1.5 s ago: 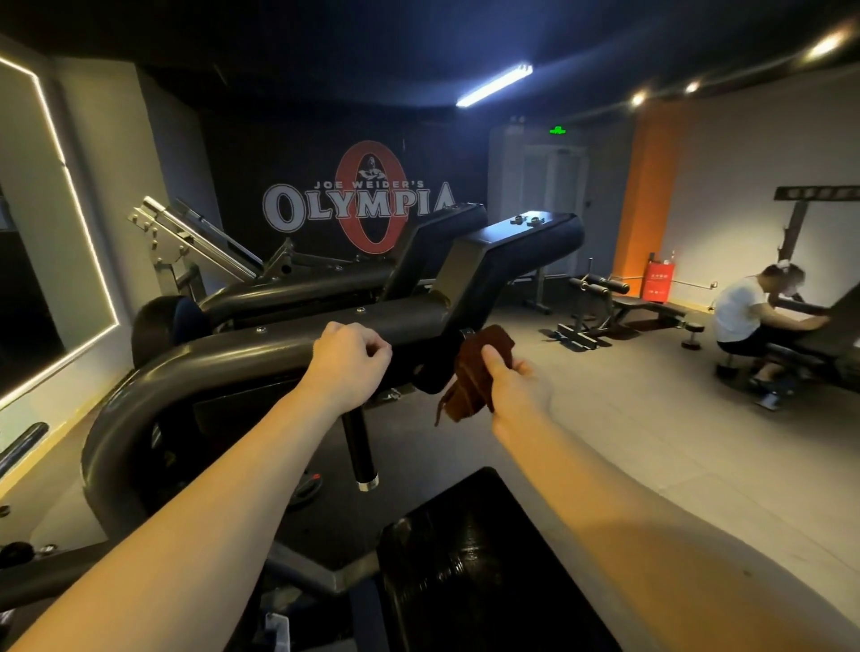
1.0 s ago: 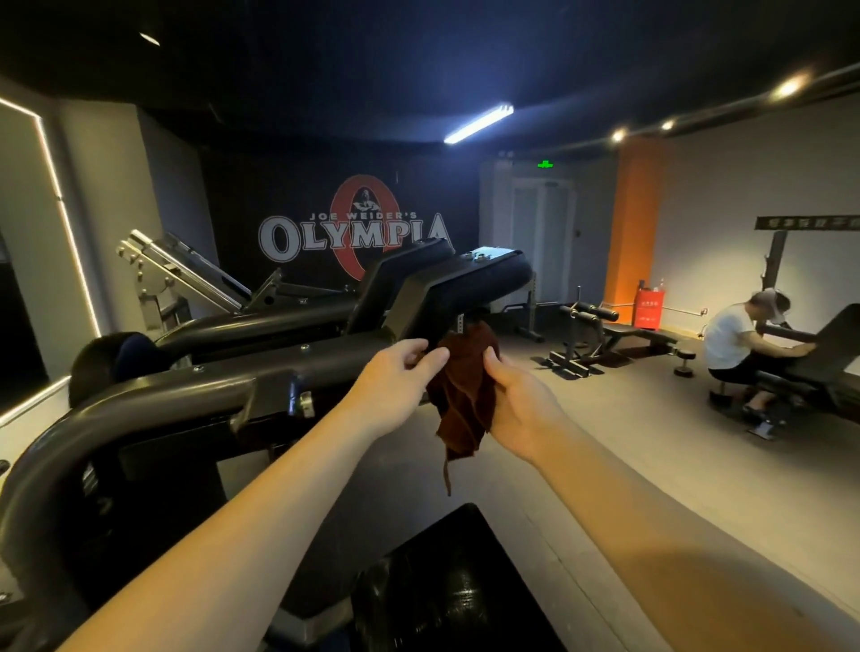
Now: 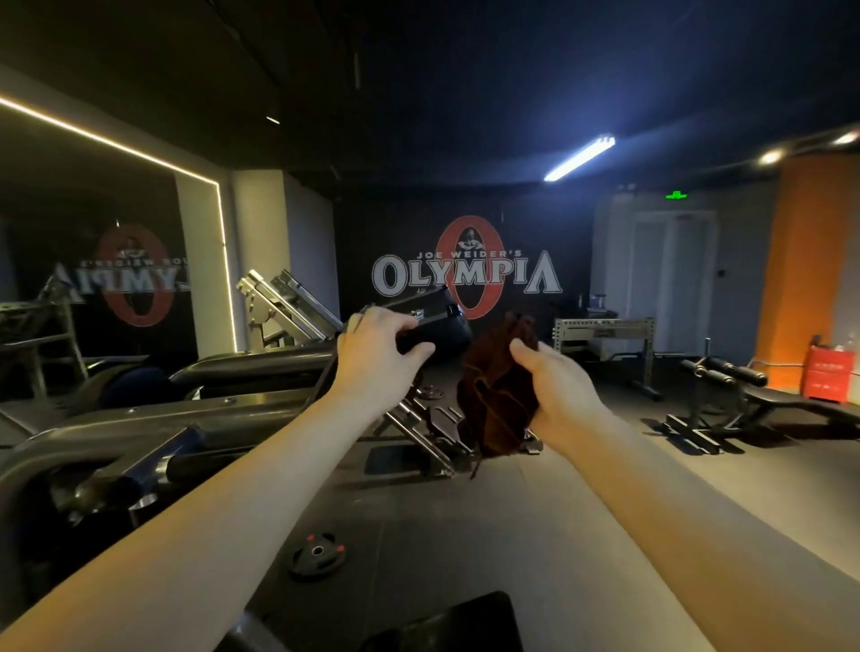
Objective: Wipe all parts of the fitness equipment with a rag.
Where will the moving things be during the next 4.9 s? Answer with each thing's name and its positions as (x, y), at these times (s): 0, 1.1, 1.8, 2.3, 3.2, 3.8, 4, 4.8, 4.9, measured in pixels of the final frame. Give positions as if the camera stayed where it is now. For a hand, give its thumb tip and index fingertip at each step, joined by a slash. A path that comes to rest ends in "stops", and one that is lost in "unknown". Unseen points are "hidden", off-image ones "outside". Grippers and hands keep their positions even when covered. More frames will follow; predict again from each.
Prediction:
dark reddish-brown rag: (497, 390) (473, 329) (465, 326) (464, 327) (474, 358) (471, 380) (472, 381) (440, 350) (414, 368)
left hand: (431, 342)/(416, 319) (460, 337)/(445, 306) (448, 345)/(448, 309) (448, 343)/(446, 307) (502, 371)/(483, 330) (472, 368)/(456, 339) (482, 370)/(463, 340) (436, 359)/(431, 334) (410, 381)/(406, 355)
right hand: (514, 347)/(502, 339) (470, 305)/(460, 303) (468, 299)/(458, 301) (464, 298)/(454, 301) (489, 353)/(471, 328) (472, 350)/(469, 330) (478, 347)/(466, 330) (475, 328)/(465, 308) (470, 334)/(463, 308)

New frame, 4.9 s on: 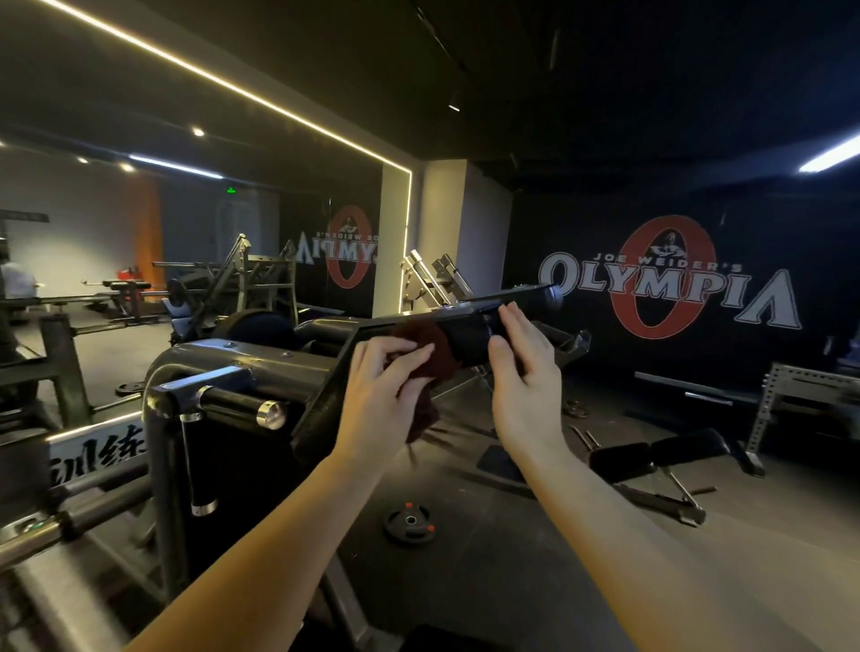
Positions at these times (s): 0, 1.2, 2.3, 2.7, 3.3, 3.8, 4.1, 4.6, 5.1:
dark reddish-brown rag: (425, 366) (381, 372) (350, 417) (319, 461) (312, 497) (408, 442) (447, 404) (537, 307) (509, 411)
left hand: (416, 379)/(419, 348) (376, 380)/(376, 354) (355, 414)/(344, 388) (322, 452)/(309, 438) (319, 497)/(306, 481) (409, 413)/(405, 387) (451, 380)/(465, 347) (461, 328)/(457, 290) (474, 338)/(463, 299)
right hand: (497, 341)/(502, 305) (419, 367)/(416, 328) (403, 380)/(396, 340) (410, 393)/(403, 340) (408, 396)/(402, 343) (450, 409)/(430, 387) (473, 378)/(456, 351) (544, 259)/(549, 242) (511, 369)/(507, 357)

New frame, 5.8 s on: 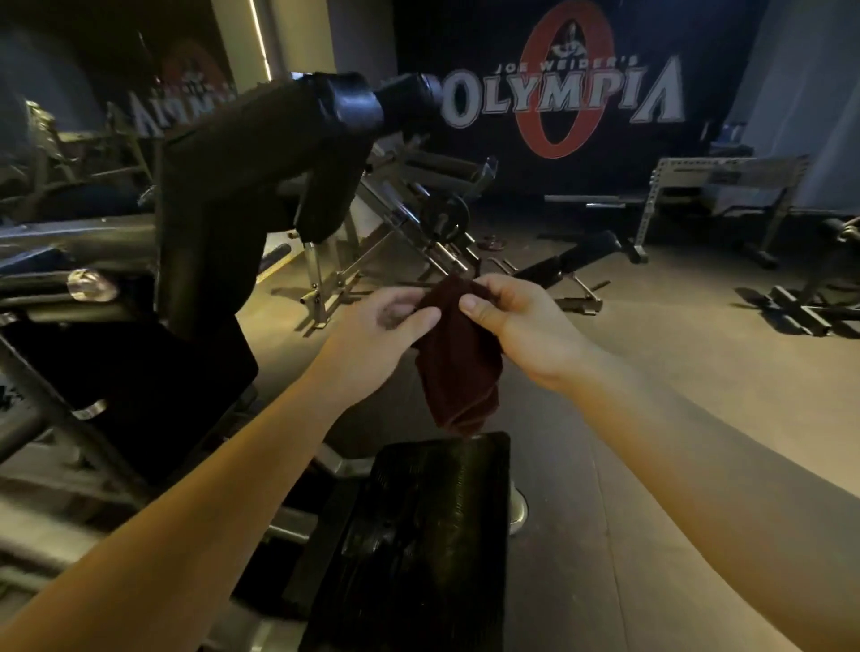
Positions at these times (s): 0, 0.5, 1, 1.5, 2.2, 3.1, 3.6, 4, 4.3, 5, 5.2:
dark reddish-brown rag: (458, 354) (481, 368) (441, 322) (410, 270) (390, 136) (306, 132) (288, 130) (272, 167) (274, 176) (403, 240) (423, 227)
left hand: (435, 310)/(428, 290) (462, 322)/(458, 329) (417, 301)/(397, 276) (398, 243)/(399, 240) (400, 128)/(378, 78) (393, 117)/(343, 64) (383, 123)/(341, 66) (379, 124)/(344, 67) (378, 125)/(340, 68) (428, 235)/(394, 212) (427, 240)/(401, 213)
right hand: (466, 303)/(456, 306) (498, 346)/(485, 319) (461, 298)/(430, 294) (412, 244)/(383, 242) (391, 102)/(378, 78) (312, 136)/(299, 116) (295, 137)/(282, 121) (270, 161)/(261, 151) (282, 181)/(266, 181) (398, 200)/(382, 193) (422, 202)/(406, 190)

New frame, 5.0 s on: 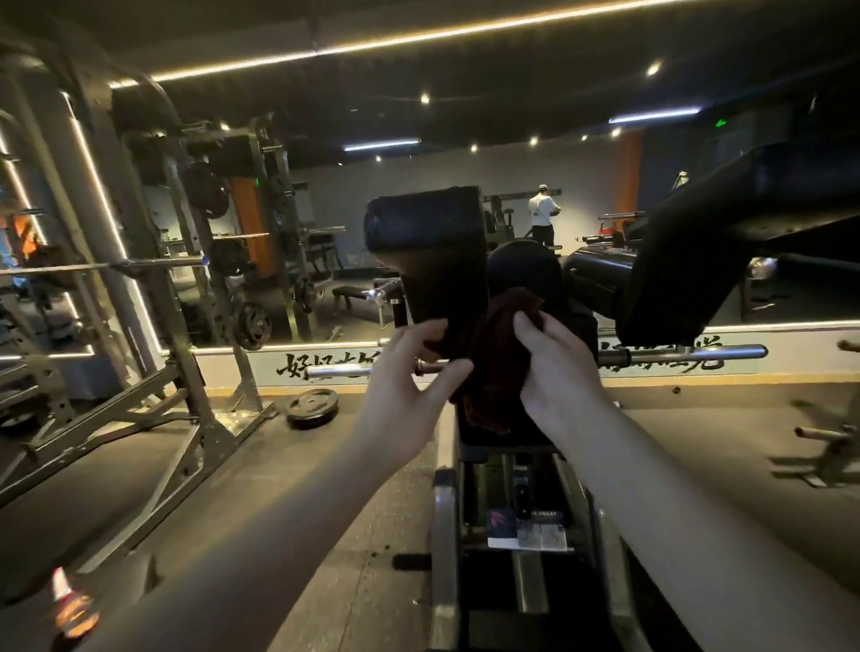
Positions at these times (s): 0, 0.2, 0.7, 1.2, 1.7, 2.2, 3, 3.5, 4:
dark reddish-brown rag: (499, 360) (480, 353) (451, 300) (404, 288) (390, 280) (399, 282) (438, 284) (429, 313) (416, 350)
left hand: (465, 362)/(448, 321) (455, 365)/(451, 324) (334, 235)/(330, 208) (355, 212)/(369, 190) (367, 222)/(373, 200) (372, 224)/(384, 203) (368, 227)/(385, 203) (368, 228)/(385, 205) (360, 227)/(381, 202)
right hand: (518, 316)/(511, 303) (501, 327)/(494, 306) (484, 268)/(498, 249) (426, 269)/(458, 252) (406, 272)/(426, 252) (429, 275)/(449, 260) (462, 294)/(480, 283) (447, 306)/(469, 290) (437, 343)/(451, 325)

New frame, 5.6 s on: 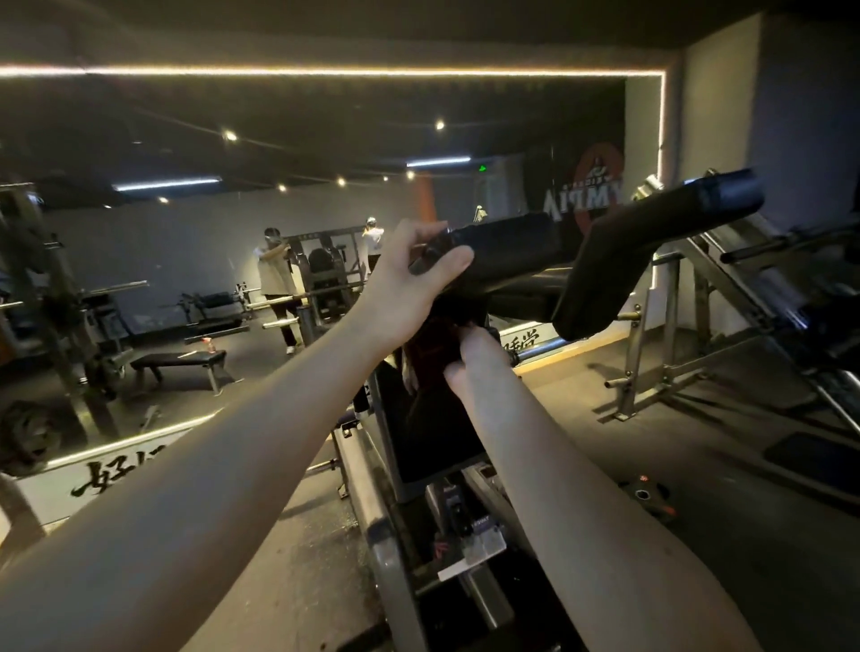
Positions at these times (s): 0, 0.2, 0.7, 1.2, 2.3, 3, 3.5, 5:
dark reddish-brown rag: (434, 347) (458, 340) (461, 407) (418, 525) (396, 621) (150, 597) (199, 485) (394, 296)
left hand: (466, 251)/(451, 229) (468, 247)/(451, 229) (407, 361)/(434, 383) (378, 490)/(398, 499) (347, 599)/(353, 592) (115, 573)/(131, 510) (185, 431)/(189, 438) (366, 305)/(380, 292)
right hand: (455, 326)/(454, 323) (477, 314)/(467, 309) (460, 367)/(444, 346) (438, 471)/(422, 454) (395, 607)/(389, 556) (161, 556)/(174, 496) (207, 444)/(222, 444) (384, 300)/(402, 295)

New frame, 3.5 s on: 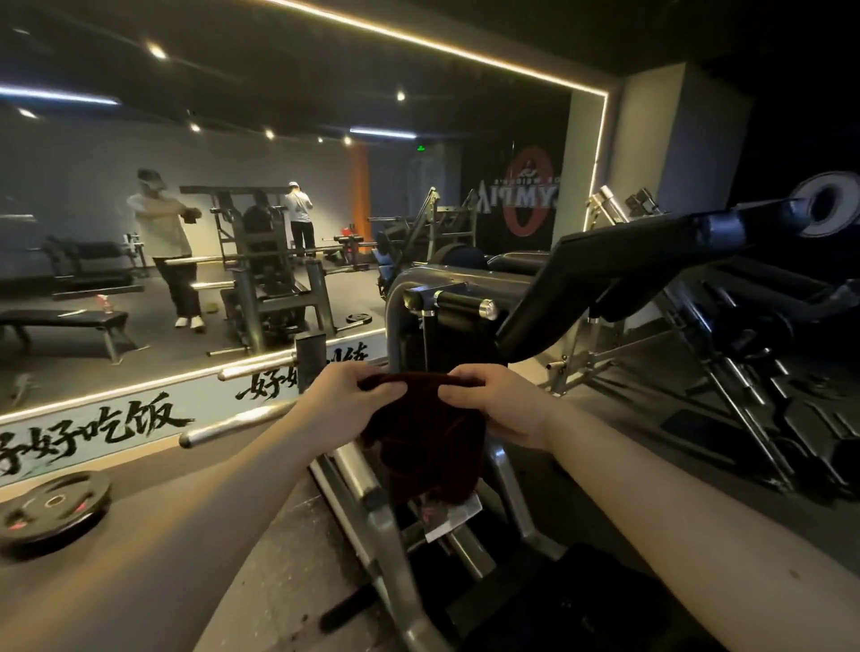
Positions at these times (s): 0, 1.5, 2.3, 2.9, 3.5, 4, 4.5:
dark reddish-brown rag: (426, 433) (484, 267) (486, 266) (508, 269) (463, 262) (433, 258) (415, 268)
left hand: (402, 380)/(404, 388) (428, 273)/(440, 261) (425, 275)/(433, 262) (425, 275)/(432, 263) (402, 274)/(409, 267) stops
right hand: (438, 392)/(433, 394) (477, 269)/(491, 267) (478, 266)/(493, 263) (502, 271)/(516, 269) (441, 264)/(456, 262) (427, 267)/(440, 258) (401, 282)/(411, 258)

